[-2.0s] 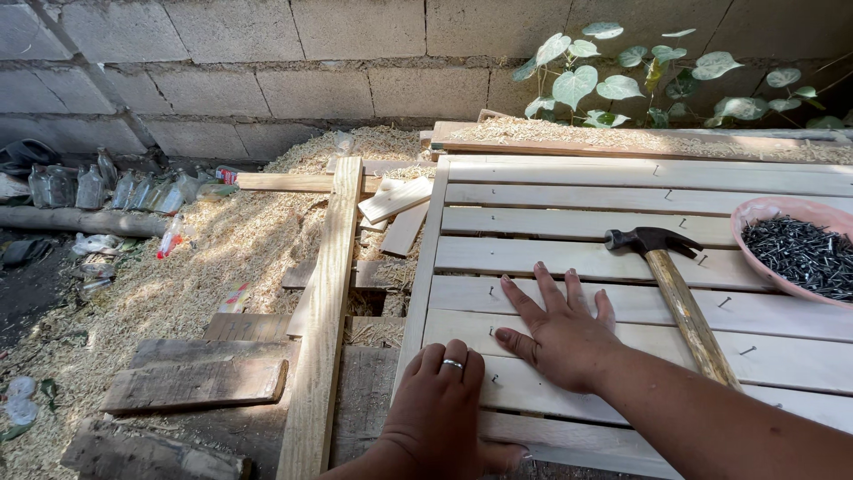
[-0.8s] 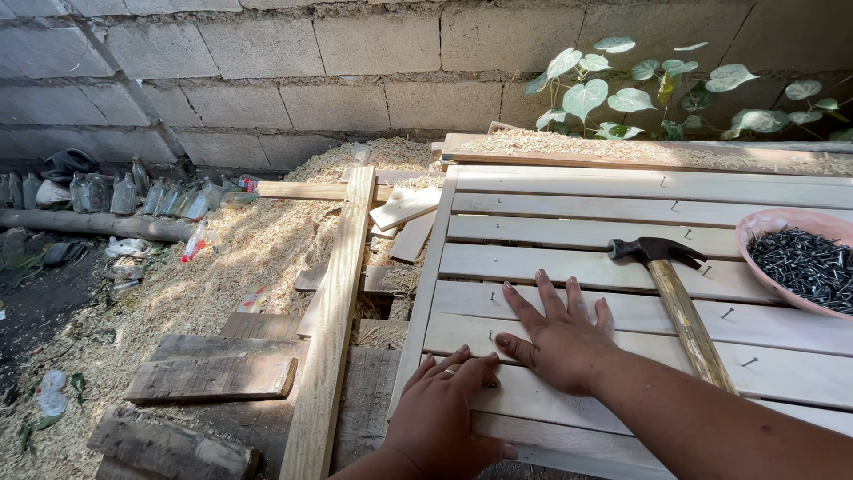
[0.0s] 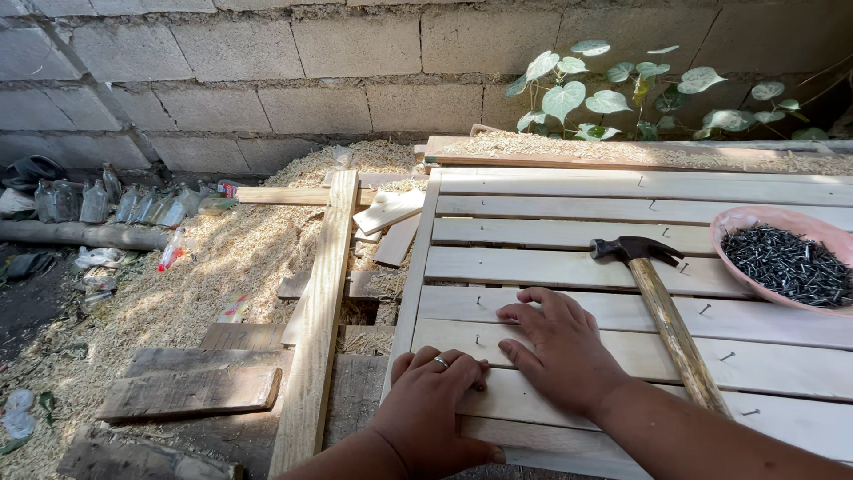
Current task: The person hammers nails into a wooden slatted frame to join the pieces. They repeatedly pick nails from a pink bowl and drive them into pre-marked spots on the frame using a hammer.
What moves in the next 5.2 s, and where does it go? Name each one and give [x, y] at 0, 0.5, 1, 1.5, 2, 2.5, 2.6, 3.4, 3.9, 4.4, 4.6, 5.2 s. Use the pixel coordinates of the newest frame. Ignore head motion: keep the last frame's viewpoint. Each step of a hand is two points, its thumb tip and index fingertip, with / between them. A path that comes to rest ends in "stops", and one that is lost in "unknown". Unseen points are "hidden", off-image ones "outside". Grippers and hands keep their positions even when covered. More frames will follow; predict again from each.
claw hammer with wooden handle: [661, 304] [661, 304] [661, 304] [661, 304] [661, 304] [661, 304] [661, 304] [661, 304] [661, 304] [657, 299] [623, 353] [601, 389]
left hand: [498, 464]/[477, 382] [495, 466]/[479, 387] [489, 465]/[477, 392] [493, 461]/[480, 387] [489, 472]/[475, 365] [483, 472]/[445, 366] [482, 472]/[447, 366] [491, 466]/[448, 361] [488, 467]/[450, 361] [484, 465]/[447, 357] [483, 463]/[446, 356] [481, 459]/[445, 348]
right hand: [504, 345]/[502, 310] [481, 359]/[481, 296] [502, 370]/[483, 300] stops

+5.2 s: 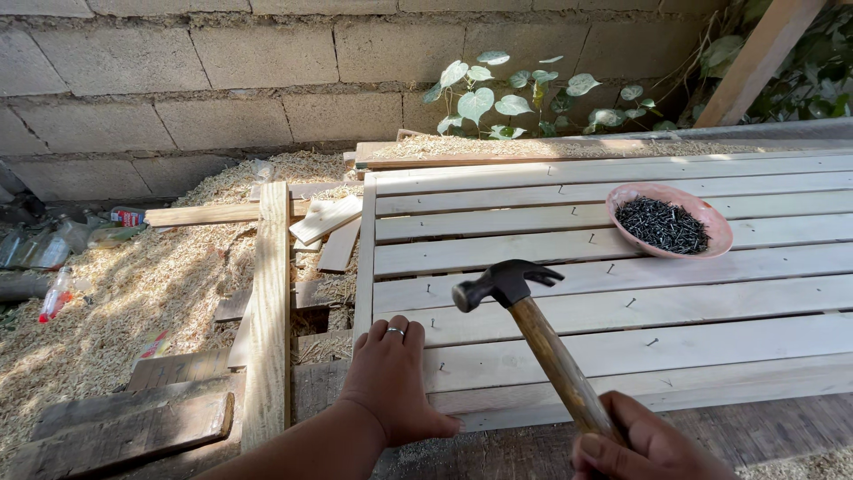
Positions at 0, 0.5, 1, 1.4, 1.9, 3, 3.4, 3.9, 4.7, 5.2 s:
claw hammer with wooden handle: [549, 351] [543, 363] [523, 379] [515, 396] [546, 362] [556, 291] [545, 274] stops
left hand: [457, 430]/[409, 337] [455, 430]/[408, 341] [455, 431]/[409, 341] [457, 433]/[409, 340] [457, 431]/[411, 342] [403, 344]/[345, 305] [402, 344]/[348, 304] [409, 339]/[386, 295] [416, 339]/[377, 297] [425, 344]/[383, 304]
right hand: [592, 416]/[588, 417] [572, 426]/[577, 415] [564, 424]/[575, 428] [549, 442]/[564, 438] [578, 427]/[580, 420] [580, 340]/[592, 310] [494, 336]/[491, 299] [444, 300]/[442, 272] [442, 277]/[447, 252] [443, 271]/[449, 234]

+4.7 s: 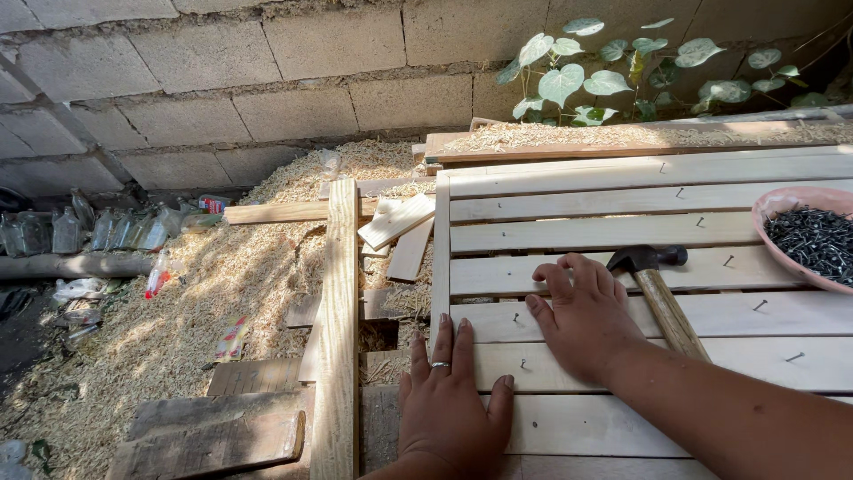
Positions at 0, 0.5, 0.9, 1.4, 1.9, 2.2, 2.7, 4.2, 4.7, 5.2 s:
claw hammer with wooden handle: [666, 309] [666, 309] [666, 309] [666, 309] [666, 309] [679, 324] outside outside [835, 325] [810, 318]
left hand: [504, 381]/[455, 323] [515, 387]/[462, 331] [515, 394]/[482, 331] [510, 396]/[481, 329] [512, 396]/[481, 329] [504, 392]/[475, 326] [493, 330]/[471, 313] [694, 355]/[645, 298] [693, 362]/[648, 304] [647, 379]/[636, 331]
right hand: [531, 302]/[536, 271] [531, 295]/[538, 249] [528, 281]/[543, 252] [527, 289]/[534, 270] [609, 369]/[616, 311] [676, 368]/[692, 312] outside outside outside outside

